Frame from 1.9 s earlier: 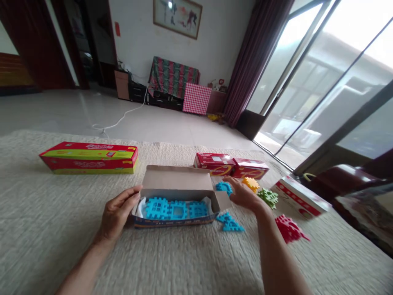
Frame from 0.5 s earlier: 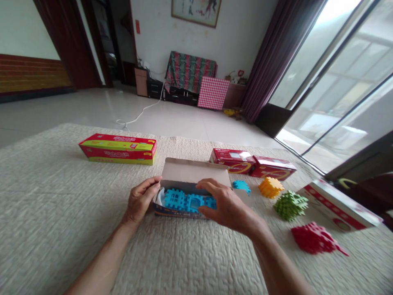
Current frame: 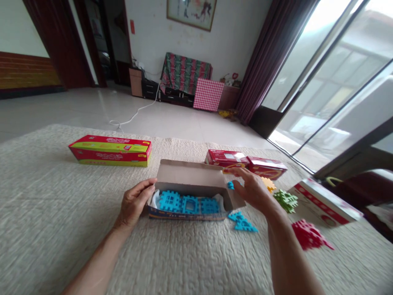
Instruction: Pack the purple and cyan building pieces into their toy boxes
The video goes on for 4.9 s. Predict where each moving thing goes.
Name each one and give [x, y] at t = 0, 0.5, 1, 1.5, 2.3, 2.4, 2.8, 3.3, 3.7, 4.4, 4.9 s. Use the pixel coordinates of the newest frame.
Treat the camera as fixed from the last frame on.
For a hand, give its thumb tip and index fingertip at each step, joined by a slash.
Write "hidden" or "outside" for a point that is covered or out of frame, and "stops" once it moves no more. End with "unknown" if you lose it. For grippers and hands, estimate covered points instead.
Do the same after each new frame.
cyan solid square building piece: [231, 185] [234, 186] [236, 181] [214, 199] [205, 205] [205, 205] [207, 205] [209, 203] stops
cyan window building piece: hidden hidden hidden hidden [235, 186] [235, 186] [235, 186] [235, 186] [236, 187] [222, 179] [173, 196]
right hand: [236, 182]/[227, 172] [235, 190]/[229, 182] [237, 189]/[232, 174] [224, 206]/[212, 190] [213, 201]/[201, 202] [212, 201]/[201, 202] [210, 199]/[202, 201] [239, 189]/[232, 181] [236, 191]/[229, 184] [219, 183]/[219, 169] [176, 203]/[169, 187]

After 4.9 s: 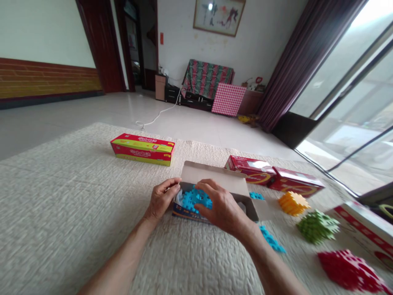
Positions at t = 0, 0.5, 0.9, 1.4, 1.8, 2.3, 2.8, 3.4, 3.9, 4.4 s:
cyan window building piece: [257, 196] [257, 196] [257, 196] [261, 199] [259, 199] [248, 190] [219, 203] [213, 207] stops
right hand: [200, 205]/[194, 189] [227, 188]/[223, 177] [274, 204]/[259, 188] [262, 205]/[254, 197] [261, 203]/[255, 194] [251, 199]/[244, 179] [223, 211]/[214, 194] [260, 195]/[247, 182] [260, 207]/[251, 201] [266, 199]/[264, 189]

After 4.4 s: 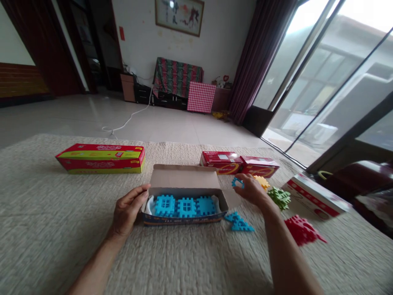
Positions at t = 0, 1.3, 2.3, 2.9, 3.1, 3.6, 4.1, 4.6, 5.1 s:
cyan open-frame building piece: [238, 184] [206, 205] [206, 205] [206, 205] [206, 205] hidden hidden hidden hidden
cyan triangular building piece: [233, 217] [233, 217] [234, 219] [247, 201] [216, 201] [205, 204] stops
cyan triangular building piece: [241, 225] [241, 225] [241, 225] [241, 225] [241, 225] [241, 225] [233, 216] [242, 192] [186, 201]
right hand: [236, 186]/[234, 177] [228, 192]/[223, 183] [248, 232]/[237, 221] [252, 210]/[248, 197] [225, 206]/[215, 193] [246, 197]/[240, 190] [238, 220]/[229, 213] [243, 200]/[238, 187] [188, 206]/[178, 196]

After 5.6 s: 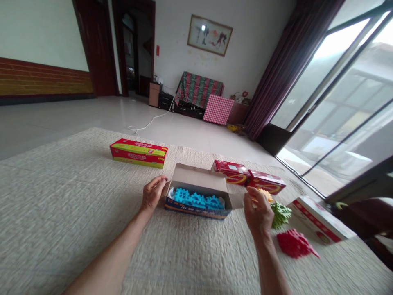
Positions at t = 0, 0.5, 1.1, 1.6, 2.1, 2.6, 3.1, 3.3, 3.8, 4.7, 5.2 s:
left hand: [165, 180]/[166, 177] [154, 182]/[155, 176] [173, 188]/[170, 178] [173, 188]/[168, 172] [174, 189]/[173, 180] [172, 187]/[173, 179] [173, 188]/[174, 178] [172, 190]/[173, 179] [173, 191]/[173, 180] [172, 191]/[174, 191] [172, 192]/[172, 184]
right hand: [246, 194]/[246, 188] [248, 204]/[246, 195] [231, 203]/[232, 193] [228, 203]/[231, 185] [236, 200]/[227, 190] [229, 198]/[226, 189] [229, 197]/[225, 188] [229, 198]/[226, 188] [228, 199]/[226, 188] [225, 201]/[223, 194] [226, 202]/[228, 192]

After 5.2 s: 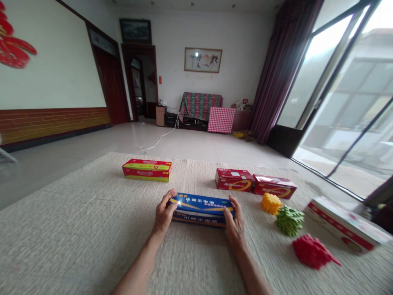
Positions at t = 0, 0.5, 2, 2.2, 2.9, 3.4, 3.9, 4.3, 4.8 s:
blue cardboard box: [201, 210] [202, 210] [193, 175] stops
red box with white label: [234, 179] [234, 179] [234, 179] [234, 179] [234, 179] [234, 179] [234, 180] [236, 190] [221, 203]
left hand: [175, 202]/[176, 195] [177, 210]/[171, 201] [181, 189]/[184, 183] [183, 189]/[184, 183] [183, 191]/[185, 187] [190, 206]/[193, 206] [191, 206]/[193, 205] [191, 206]/[193, 204] [187, 204]/[190, 196]
right hand: [227, 208]/[229, 198] [226, 221]/[233, 211] [206, 190]/[206, 184] [206, 190]/[206, 182] [204, 196]/[200, 193] [221, 211]/[215, 203] [234, 188]/[231, 179] [238, 190]/[233, 190] [221, 211]/[215, 211]

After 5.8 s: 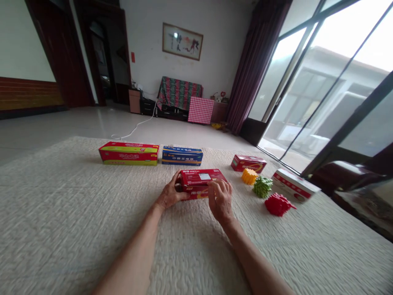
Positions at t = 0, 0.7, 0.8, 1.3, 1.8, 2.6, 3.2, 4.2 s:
red box with white label: [202, 183] [199, 180] [199, 180] [191, 185] [194, 184] [193, 187] [192, 188] [194, 192]
left hand: [189, 195]/[181, 170] [188, 185]/[177, 166] [186, 181]/[179, 165] [181, 189]/[179, 171] [183, 188]/[184, 178] [180, 187]/[185, 175] [185, 182]/[186, 175] [183, 188]/[181, 167]
right hand: [211, 188]/[207, 185] [207, 188]/[204, 183] [207, 188]/[204, 184] [201, 193]/[199, 193] [200, 195]/[197, 196] [210, 187]/[211, 176] [214, 186]/[211, 173] [217, 178]/[212, 176]

